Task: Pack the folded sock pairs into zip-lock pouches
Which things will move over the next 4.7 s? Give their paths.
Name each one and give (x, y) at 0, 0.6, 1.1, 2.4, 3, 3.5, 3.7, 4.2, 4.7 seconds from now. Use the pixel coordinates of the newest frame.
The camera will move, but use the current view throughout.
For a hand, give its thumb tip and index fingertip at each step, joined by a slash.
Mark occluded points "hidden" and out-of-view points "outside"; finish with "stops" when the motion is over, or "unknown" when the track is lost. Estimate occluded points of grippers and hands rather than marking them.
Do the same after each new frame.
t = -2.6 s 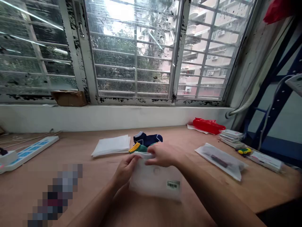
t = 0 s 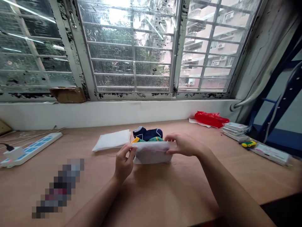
frosted zip-lock pouch: (152, 153) (148, 155) (136, 160) (152, 159) (150, 160) (149, 160) (149, 162) (162, 181) (169, 183)
red socks with green cuffs: (152, 155) (148, 158) hidden (153, 161) (151, 163) (150, 163) (152, 162) (164, 171) (158, 141)
left hand: (135, 148)/(136, 154) (136, 149)/(139, 143) (161, 151)/(164, 149) (136, 151)/(138, 152) (135, 151)/(137, 154) (135, 151)/(135, 160) (137, 153)/(136, 162) (141, 155)/(142, 163) (149, 179)/(145, 187)
right hand: (166, 153)/(165, 146) (161, 144)/(160, 146) (158, 150)/(163, 155) (161, 145)/(160, 145) (153, 154)/(151, 148) (154, 147)/(154, 151) (159, 166)/(152, 158) (163, 157)/(161, 163) (161, 133)/(155, 139)

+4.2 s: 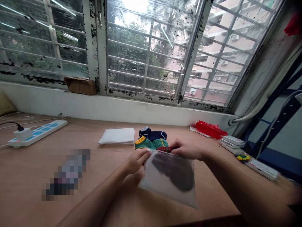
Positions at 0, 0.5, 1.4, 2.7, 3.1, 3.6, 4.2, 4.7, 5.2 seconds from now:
frosted zip-lock pouch: (170, 177) (176, 180) (162, 199) (163, 195) (163, 195) (163, 195) (166, 201) (137, 157) (120, 135)
red socks with green cuffs: (173, 168) (167, 142) (170, 147) (155, 143) stops
left hand: (151, 152)/(149, 160) (158, 174)/(153, 181) (152, 162)/(147, 162) (142, 146)/(149, 148) (152, 150)/(154, 143) (150, 152)/(152, 145) (170, 196)/(168, 183) (137, 146)/(139, 138) (120, 141)/(124, 135)
right hand: (173, 155)/(171, 161) (171, 134)/(164, 139) (170, 135)/(165, 132) (168, 148)/(162, 148) (158, 153)/(156, 143) (159, 157)/(156, 146) (175, 141)/(173, 134) (177, 138)/(175, 137) (173, 140)/(171, 143)

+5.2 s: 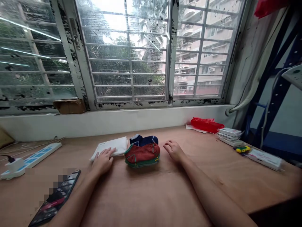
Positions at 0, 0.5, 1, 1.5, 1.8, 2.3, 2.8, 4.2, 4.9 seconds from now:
red socks with green cuffs: (143, 153) (143, 153) (143, 153) (143, 153) (143, 153) (143, 153) (143, 153) (139, 155) (135, 146)
left hand: (111, 156)/(115, 149) (119, 165)/(120, 167) (120, 166)/(121, 167) (120, 167)/(121, 167) (120, 167)/(122, 167) (120, 168)/(121, 167) (120, 168)/(121, 167) (138, 165)/(139, 157) (130, 150)/(132, 145)
right hand: (164, 145)/(164, 148) (163, 156)/(163, 151) (163, 156)/(163, 152) (164, 157)/(164, 152) (164, 157)/(164, 152) (164, 157)/(164, 152) (164, 157)/(164, 152) (143, 161)/(142, 154) (142, 144)/(139, 143)

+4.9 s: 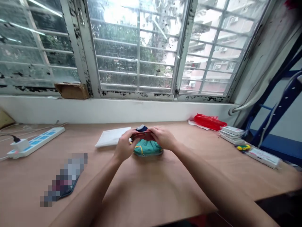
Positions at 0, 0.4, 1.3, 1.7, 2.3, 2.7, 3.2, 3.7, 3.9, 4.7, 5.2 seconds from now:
frosted zip-lock pouch: (112, 137) (112, 137) (112, 137) (115, 131) (152, 148) (141, 172) (152, 172) (155, 174) (155, 169) (158, 162) (153, 152)
red socks with green cuffs: (143, 136) (148, 155) (155, 153) (154, 155) (145, 167) (164, 171) (170, 132) (151, 152) (162, 156) (161, 156) (158, 149)
left hand: (139, 139)/(140, 135) (142, 143)/(140, 142) (116, 143)/(116, 143) (115, 138)/(114, 129) (139, 150)/(149, 149) (139, 157)/(137, 162) (146, 165)/(147, 168) (147, 168)/(146, 168) (145, 164)/(146, 164) (149, 138)/(151, 138) (152, 136)/(155, 135)
right hand: (151, 134)/(147, 133) (148, 162)/(147, 145) (156, 151)/(156, 152) (155, 152)/(155, 154) (153, 164)/(151, 165) (163, 165)/(159, 168) (172, 124)/(166, 125) (155, 151)/(148, 147) (170, 153)/(159, 151) (162, 148)/(157, 147) (159, 148)/(163, 150)

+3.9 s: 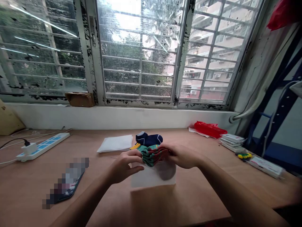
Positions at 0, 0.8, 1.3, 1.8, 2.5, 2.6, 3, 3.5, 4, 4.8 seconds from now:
frosted zip-lock pouch: (152, 173) (155, 166) (152, 156) (152, 159) (147, 161) (148, 164) (152, 167) (153, 163) (161, 171) (176, 152)
red socks with green cuffs: (159, 160) (159, 160) (157, 154) (153, 158) (148, 163) (149, 164) (152, 167) (153, 165) (161, 173) (177, 154)
left hand: (143, 167)/(145, 168) (148, 142)/(150, 143) (150, 140)/(153, 140) (152, 142)/(154, 141) (144, 136)/(145, 136) (144, 136)/(145, 136) (147, 142)/(146, 146) (142, 142)/(143, 145) (152, 149)/(153, 150) (142, 138)/(143, 138)
right hand: (167, 158)/(157, 155) (160, 152)/(155, 152) (157, 152)/(160, 154) (147, 155)/(147, 155) (142, 158)/(142, 154) (143, 160)/(146, 159) (142, 156)/(151, 160) (156, 155)/(158, 157) (150, 146)/(149, 149) (181, 150)/(184, 157)

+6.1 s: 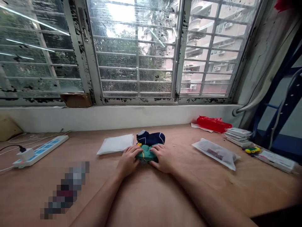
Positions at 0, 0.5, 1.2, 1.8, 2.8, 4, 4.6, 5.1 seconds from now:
green socks with yellow trim: (147, 153) (147, 146) (154, 164) (155, 165) (158, 165) (154, 163) (162, 159) (161, 161)
left hand: (137, 158)/(144, 151) (139, 149)/(138, 144) (146, 155)/(143, 144) (149, 160)/(149, 148) (149, 159)/(149, 143) (138, 151)/(137, 145) (118, 153)/(116, 152) (116, 153)/(112, 146)
right hand: (150, 162)/(149, 151) (158, 149)/(153, 144) (149, 165)/(150, 154) (150, 162)/(148, 155) (156, 147)/(151, 148) (152, 155)/(152, 157) (159, 148)/(156, 150) (157, 151)/(154, 151)

